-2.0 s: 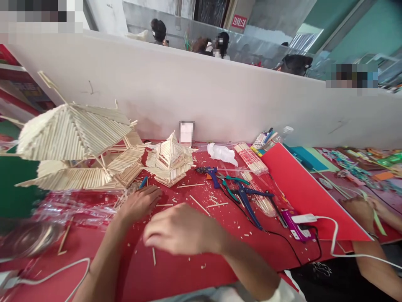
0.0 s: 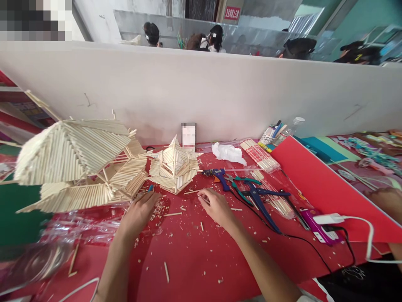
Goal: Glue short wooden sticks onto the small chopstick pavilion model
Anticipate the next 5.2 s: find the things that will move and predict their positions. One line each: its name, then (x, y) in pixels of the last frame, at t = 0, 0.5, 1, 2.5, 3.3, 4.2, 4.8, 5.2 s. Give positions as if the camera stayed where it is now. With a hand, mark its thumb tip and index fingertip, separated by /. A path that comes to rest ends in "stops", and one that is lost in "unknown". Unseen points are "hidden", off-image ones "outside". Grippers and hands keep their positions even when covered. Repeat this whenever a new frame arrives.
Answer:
short wooden stick: (205, 200) (204, 196) (206, 189) hidden (204, 184) (189, 203) (192, 203) (196, 199)
left hand: (152, 202)/(162, 199) (150, 202)/(159, 201) (159, 200)/(160, 198) (168, 190)/(164, 194) (154, 192)/(151, 195) (195, 216)/(196, 207) (196, 201)/(195, 204) (195, 191)/(196, 201)
right hand: (200, 197)/(198, 197) (199, 195)/(201, 194) (206, 189)/(206, 188) unknown

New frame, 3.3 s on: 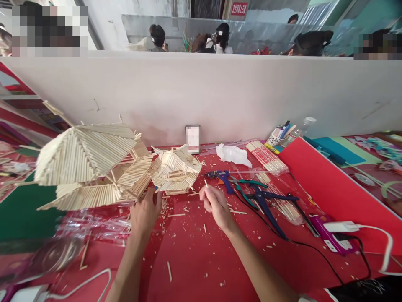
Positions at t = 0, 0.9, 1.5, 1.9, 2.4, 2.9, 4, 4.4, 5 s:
short wooden stick: (207, 187) (191, 206) (194, 207) (199, 202) stops
left hand: (159, 193)/(156, 195) (198, 218)/(199, 209) (198, 204)/(198, 206) (198, 193)/(199, 203) stops
right hand: (203, 188)/(201, 200) (190, 196)/(196, 204) (196, 192)/(191, 190) (196, 197)/(193, 191) stops

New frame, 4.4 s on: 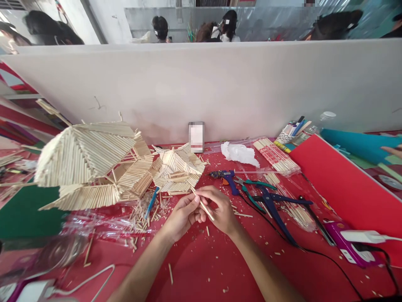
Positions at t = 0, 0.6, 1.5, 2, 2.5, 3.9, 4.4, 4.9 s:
right hand: (200, 201)/(193, 195) (200, 201)/(193, 195) (200, 200)/(194, 195) (208, 191)/(203, 191) (217, 184)/(212, 184) (238, 178)/(233, 178) (237, 178)/(233, 177) (241, 179)/(237, 178)

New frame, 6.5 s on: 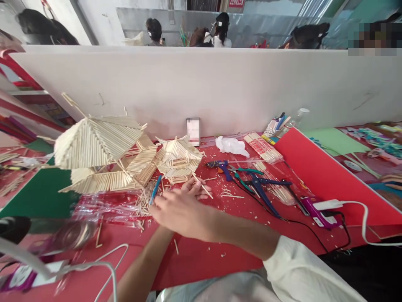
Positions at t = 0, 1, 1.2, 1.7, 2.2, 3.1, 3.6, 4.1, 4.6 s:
light blue pen: (156, 190) (169, 228) (214, 227) (224, 201) (233, 180) (209, 158) (206, 160) stops
right hand: (161, 208)/(158, 212) (149, 257)/(148, 248) (212, 227)/(218, 230) (213, 196)/(210, 189) (222, 177)/(219, 184) (201, 168)/(198, 169) (197, 167)/(196, 171) stops

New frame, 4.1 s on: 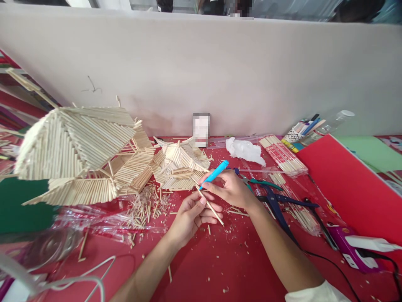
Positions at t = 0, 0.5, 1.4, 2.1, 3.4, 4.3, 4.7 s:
short wooden stick: (210, 206) (211, 206) (206, 212) (198, 215) (202, 215) (202, 211) (204, 212)
light blue pen: (214, 174) (214, 175) (227, 226) (226, 233) (226, 228) (234, 228) (231, 222)
left hand: (208, 198)/(211, 201) (208, 197)/(210, 201) (206, 204)/(206, 207) (206, 212)/(203, 213) (209, 212)/(206, 212) (205, 207)/(202, 204) (206, 207)/(204, 205)
right hand: (202, 184)/(199, 186) (201, 184)/(200, 186) (213, 231)/(207, 217) (211, 225)/(212, 222) (207, 220)/(209, 217) (220, 221)/(220, 216) (219, 215)/(218, 210)

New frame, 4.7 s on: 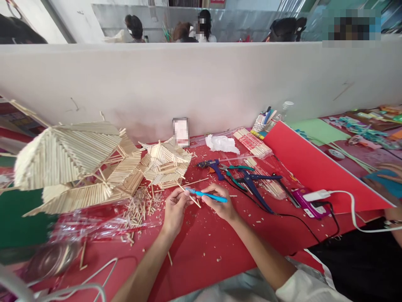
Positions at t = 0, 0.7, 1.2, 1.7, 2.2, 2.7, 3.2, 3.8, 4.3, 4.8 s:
light blue pen: (209, 195) (217, 182) (202, 182) (199, 192) stops
dark blue cutting pliers: (251, 181) (251, 181) (251, 181) (251, 181) (251, 181) (251, 181) (253, 185) (253, 181) (249, 186) (208, 195)
left hand: (191, 191)/(191, 192) (195, 193)/(197, 190) (196, 195)/(192, 183) stops
right hand: (203, 197)/(203, 195) (207, 184)/(207, 189) (198, 187)/(200, 191) (212, 178)/(215, 172) (228, 176)/(233, 164) (230, 173)/(233, 165) (252, 170)/(249, 166) (252, 186)/(258, 174) (254, 187)/(247, 179) (212, 196)/(207, 194)

